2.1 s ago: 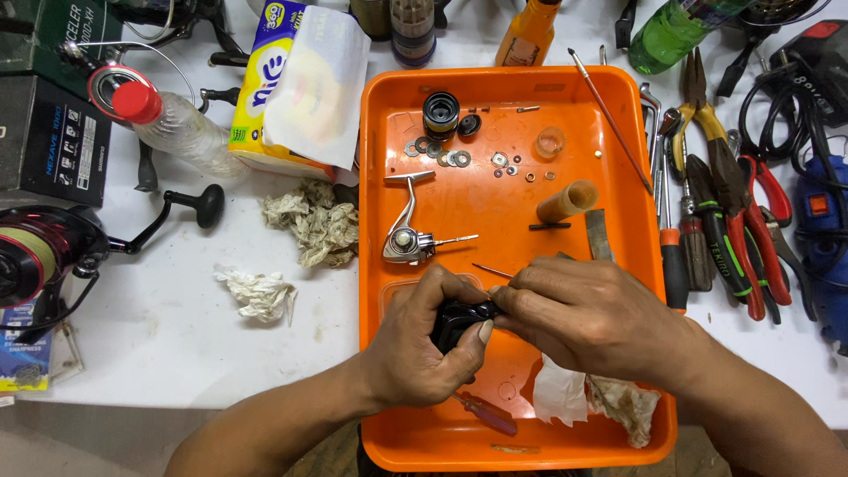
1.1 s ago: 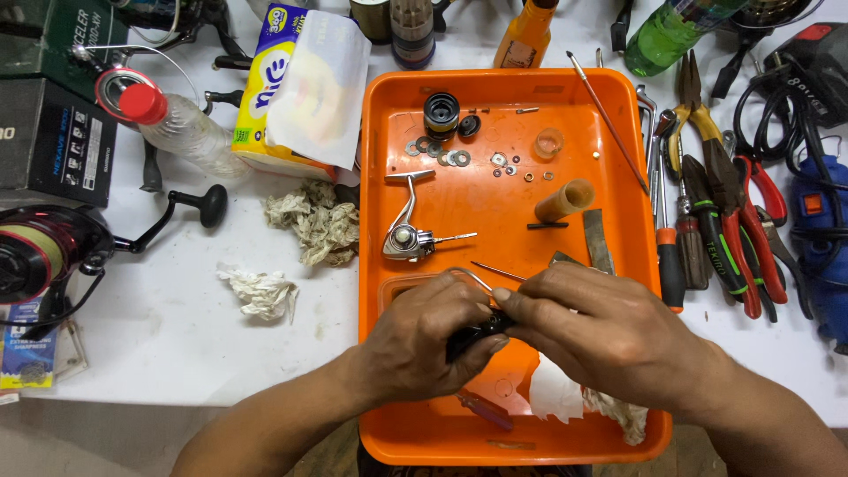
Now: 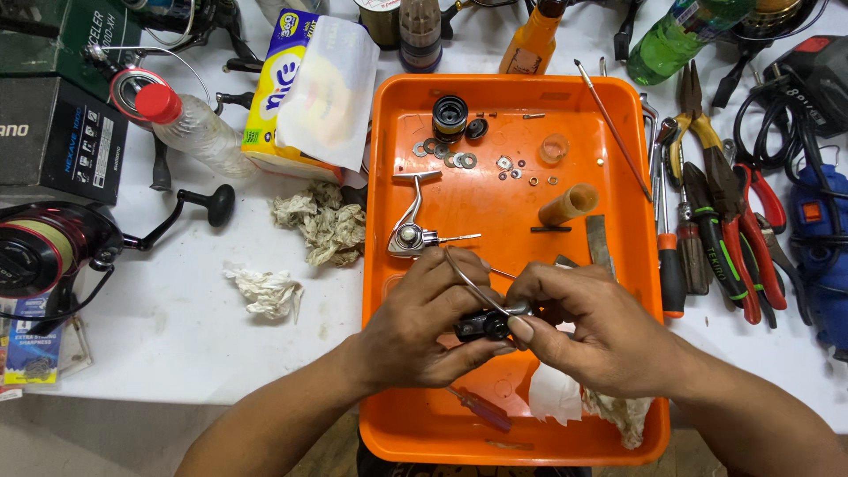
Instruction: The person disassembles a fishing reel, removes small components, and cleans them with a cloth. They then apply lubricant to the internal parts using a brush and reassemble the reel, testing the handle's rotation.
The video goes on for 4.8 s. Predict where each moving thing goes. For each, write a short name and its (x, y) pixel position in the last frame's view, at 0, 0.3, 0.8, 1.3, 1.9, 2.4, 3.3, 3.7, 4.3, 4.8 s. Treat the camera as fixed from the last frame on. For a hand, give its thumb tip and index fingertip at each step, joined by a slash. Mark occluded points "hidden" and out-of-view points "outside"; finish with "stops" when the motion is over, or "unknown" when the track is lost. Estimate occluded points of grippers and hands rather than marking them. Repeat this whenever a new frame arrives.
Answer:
left hand: (510, 344)/(499, 304) (501, 352)/(495, 318) (497, 349)/(478, 326) (499, 359)/(495, 320) (502, 347)/(499, 316) (507, 346)/(502, 312) (507, 329)/(493, 305) (487, 312)/(490, 296) (480, 285)/(495, 304) (479, 275)/(491, 308)
right hand: (512, 321)/(517, 325) (507, 329)/(518, 330) (503, 327)/(504, 330) (502, 326)/(519, 334) (505, 321)/(513, 335) (506, 317)/(512, 329) (502, 291)/(522, 315) (524, 300)/(485, 259) (513, 300)/(492, 298) (517, 293)/(480, 294)

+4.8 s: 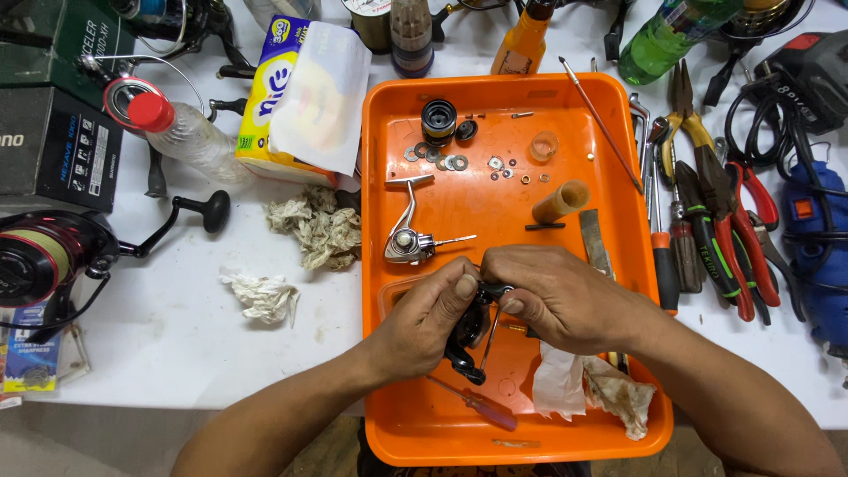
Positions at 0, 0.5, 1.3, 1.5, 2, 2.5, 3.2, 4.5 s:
black reel rotor with silver bail wire: (470, 325) (470, 326) (462, 292) (452, 282) (448, 289) (447, 272) (445, 269) (469, 278)
left hand: (473, 275)/(485, 309) (476, 283)/(479, 314) (452, 250)/(477, 277) (471, 273)/(470, 263) (477, 284)/(462, 265) (458, 254)/(453, 264) (458, 255)/(450, 261) (498, 304)/(485, 264)
right hand: (510, 293)/(475, 294) (502, 302)/(478, 296) (486, 292)/(481, 260) (491, 319)/(469, 240) (489, 340)/(474, 252) (490, 306)/(494, 286) (492, 310)/(476, 294) (516, 292)/(517, 277)

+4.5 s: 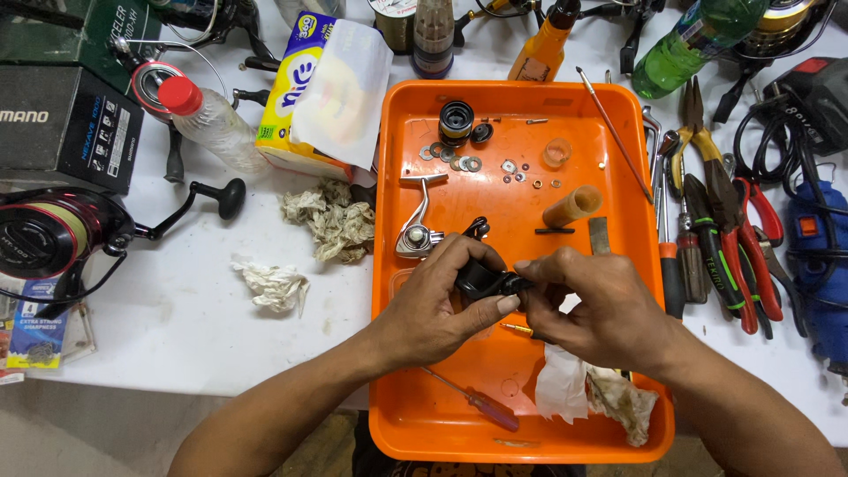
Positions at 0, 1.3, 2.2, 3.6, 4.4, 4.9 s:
black reel rotor with silver bail wire: (482, 276) (505, 315) (504, 319) (497, 324) (493, 323) (483, 322)
left hand: (511, 301)/(499, 263) (514, 352)/(522, 319) (517, 381)/(502, 280) (517, 362)/(514, 282) (510, 352)/(513, 275) (510, 329)/(490, 282)
right hand: (528, 292)/(530, 277) (532, 293)/(516, 261) (546, 293)/(536, 260) (551, 305)/(534, 280) (547, 312)/(525, 285) (538, 303)/(516, 285)

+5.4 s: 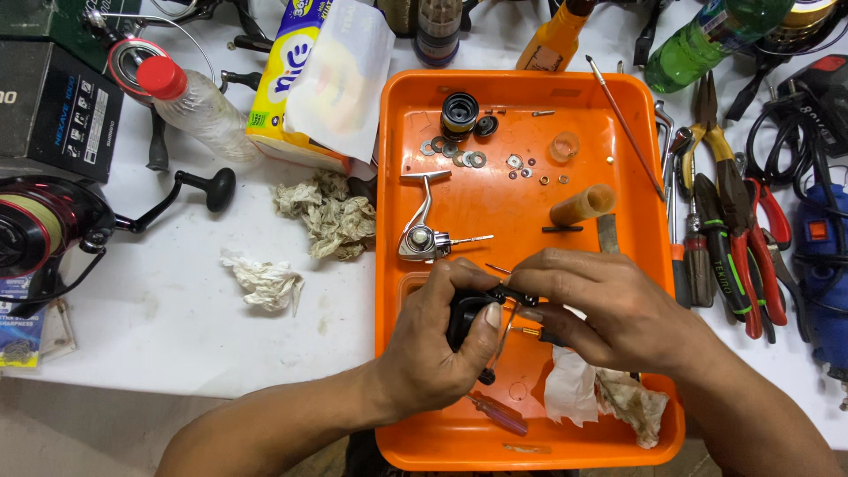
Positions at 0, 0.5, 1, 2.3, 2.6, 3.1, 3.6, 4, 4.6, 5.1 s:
black reel rotor with silver bail wire: (474, 321) (480, 317) (487, 319) (481, 327) (481, 334) (484, 344) (493, 335) (493, 326) (486, 348) (487, 365)
left hand: (491, 312)/(488, 282) (495, 310)/(488, 288) (498, 312)/(498, 301) (497, 333)/(502, 291) (496, 332)/(505, 298) (495, 332)/(508, 307) (489, 322)/(506, 306) (491, 326)/(497, 324) (502, 366)/(484, 353) (504, 377)/(470, 367)
right hand: (536, 306)/(514, 287) (513, 303)/(509, 278) (525, 310)/(512, 288) (515, 318)/(517, 301) (515, 318)/(516, 303) (506, 328)/(515, 308) (516, 320)/(511, 302) (511, 332)/(514, 311) (524, 345)/(524, 330) (537, 365)/(531, 345)

